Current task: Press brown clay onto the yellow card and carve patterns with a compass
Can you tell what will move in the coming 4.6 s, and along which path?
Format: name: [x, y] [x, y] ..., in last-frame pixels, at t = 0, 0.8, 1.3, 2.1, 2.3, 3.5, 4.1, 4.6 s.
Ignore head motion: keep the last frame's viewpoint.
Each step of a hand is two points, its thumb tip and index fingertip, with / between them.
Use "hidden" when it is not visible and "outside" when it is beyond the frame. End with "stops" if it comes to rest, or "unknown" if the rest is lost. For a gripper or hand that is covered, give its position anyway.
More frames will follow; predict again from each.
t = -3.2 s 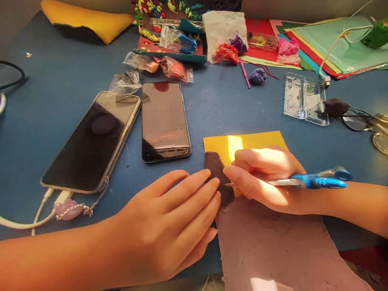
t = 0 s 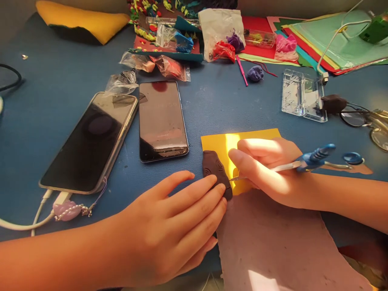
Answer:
blue and silver drawing compass: [310, 162] [304, 166] [304, 168] [305, 170] [305, 170] [306, 165] stops
left hand: [211, 234]/[226, 210] [199, 283]/[212, 225] [200, 275]/[211, 225] [205, 244]/[219, 196] [207, 231]/[222, 186] [208, 233]/[222, 187] [205, 233]/[222, 191] [203, 233]/[219, 193]
right hand: [228, 152]/[258, 173] [222, 158]/[257, 174] [219, 163]/[253, 177] [218, 164]/[254, 179] [219, 164]/[253, 180] [223, 161]/[258, 176] [226, 157]/[262, 174] [226, 155]/[261, 173]

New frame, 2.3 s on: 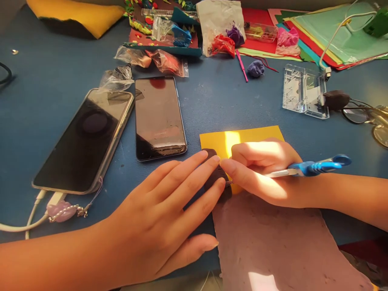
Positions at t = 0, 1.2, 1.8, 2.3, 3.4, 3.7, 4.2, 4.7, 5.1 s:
blue and silver drawing compass: [307, 169] [309, 164] [313, 161] [311, 163] [305, 165] [306, 165] [308, 161] stops
left hand: [205, 231]/[221, 185] [206, 233]/[221, 186] [204, 234]/[221, 191] [202, 233]/[218, 192] [201, 237]/[216, 201] stops
right hand: [218, 164]/[253, 180] [222, 160]/[258, 176] [225, 155]/[262, 173] [225, 154]/[261, 172] [218, 160]/[254, 176] [220, 160]/[256, 176] [221, 157]/[258, 174] [225, 154]/[259, 174] [226, 151]/[258, 173]

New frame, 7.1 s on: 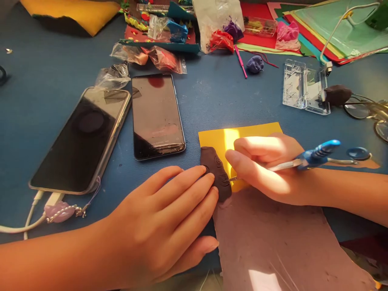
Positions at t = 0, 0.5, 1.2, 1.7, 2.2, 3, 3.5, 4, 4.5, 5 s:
blue and silver drawing compass: [312, 159] [311, 158] [312, 158] [318, 161] [319, 160] [293, 169] [287, 127] [283, 138] [290, 129] [295, 126]
left hand: [202, 233]/[215, 197] [200, 230]/[215, 197] [201, 230]/[215, 196] [199, 232]/[214, 196] [195, 258]/[209, 227] [204, 267]/[214, 217] [204, 250]/[219, 210] [201, 223]/[214, 184] [220, 234]/[218, 166] [224, 246]/[215, 162]
right hand: [222, 154]/[258, 170] [225, 151]/[260, 168] [225, 147]/[257, 166] [224, 158]/[260, 174] [218, 158]/[261, 176] [210, 161]/[239, 193] [222, 119]/[226, 160] [209, 117]/[221, 153] [221, 112]/[226, 146] [227, 109]/[228, 145]

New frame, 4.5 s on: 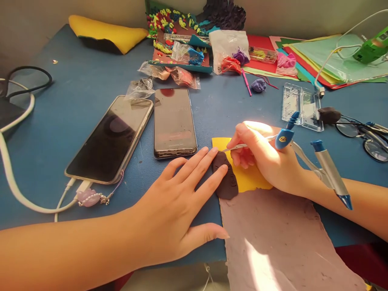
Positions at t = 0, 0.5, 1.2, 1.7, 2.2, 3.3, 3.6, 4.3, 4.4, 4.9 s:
blue and silver drawing compass: [285, 139] [289, 138] [278, 151] [275, 154] [277, 154] [280, 158] [287, 155] stops
left hand: [226, 227]/[225, 168] [229, 237]/[223, 165] [215, 214]/[216, 171] [212, 208]/[215, 170] [212, 207]/[216, 170] [210, 201]/[218, 170] [210, 201]/[220, 166] [215, 206]/[222, 164] stops
right hand: [233, 123]/[233, 151] [237, 121]/[236, 150] [231, 136]/[230, 151] [232, 145]/[227, 155] [233, 147]/[228, 157] [235, 153]/[232, 163] [237, 148]/[235, 161] stops

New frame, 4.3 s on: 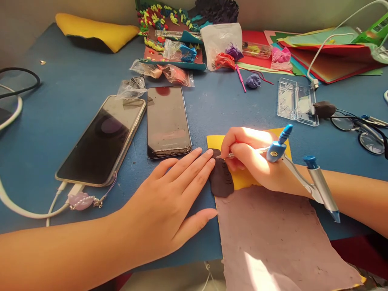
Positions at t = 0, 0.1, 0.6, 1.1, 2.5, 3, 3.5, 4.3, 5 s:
blue and silver drawing compass: [276, 153] [277, 153] [278, 150] [284, 149] [287, 166] [288, 168] [290, 166] [303, 167] [287, 184]
left hand: [210, 205]/[217, 163] [211, 204]/[217, 163] [209, 204]/[217, 165] [209, 204]/[214, 165] [202, 203]/[217, 177] [202, 203]/[217, 176] [202, 202]/[221, 176] [203, 203]/[223, 176] [186, 208]/[210, 197]
right hand: [230, 148]/[229, 159] [232, 148]/[229, 160] [230, 147]/[231, 159] [234, 150]/[233, 165] [239, 158]/[240, 169] [243, 162]/[241, 174] [244, 159]/[245, 173] [248, 162]/[248, 179] [237, 171]/[229, 183]

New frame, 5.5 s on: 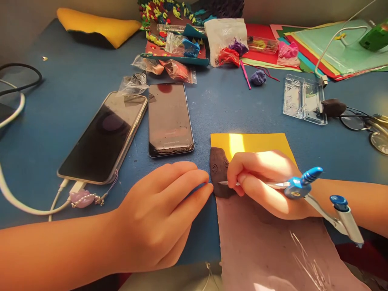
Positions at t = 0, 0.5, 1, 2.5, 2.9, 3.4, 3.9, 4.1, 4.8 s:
blue and silver drawing compass: [298, 188] [295, 184] [295, 187] [301, 186] [305, 189] [308, 191] [305, 122] [303, 108] [265, 94]
left hand: [185, 206]/[210, 193] [186, 204]/[212, 191] [189, 205]/[216, 192] [193, 205]/[219, 190] [193, 204]/[218, 189] [193, 206]/[219, 191] [198, 214]/[234, 193] [204, 215]/[238, 192] [211, 217]/[242, 197]
right hand: [242, 176]/[235, 192] [239, 173]/[232, 186] [238, 177]/[234, 191] [241, 176]/[240, 191] [244, 181]/[242, 196] [248, 180]/[247, 199] [238, 120]/[257, 151] [231, 119]/[271, 147] [256, 106]/[269, 118]

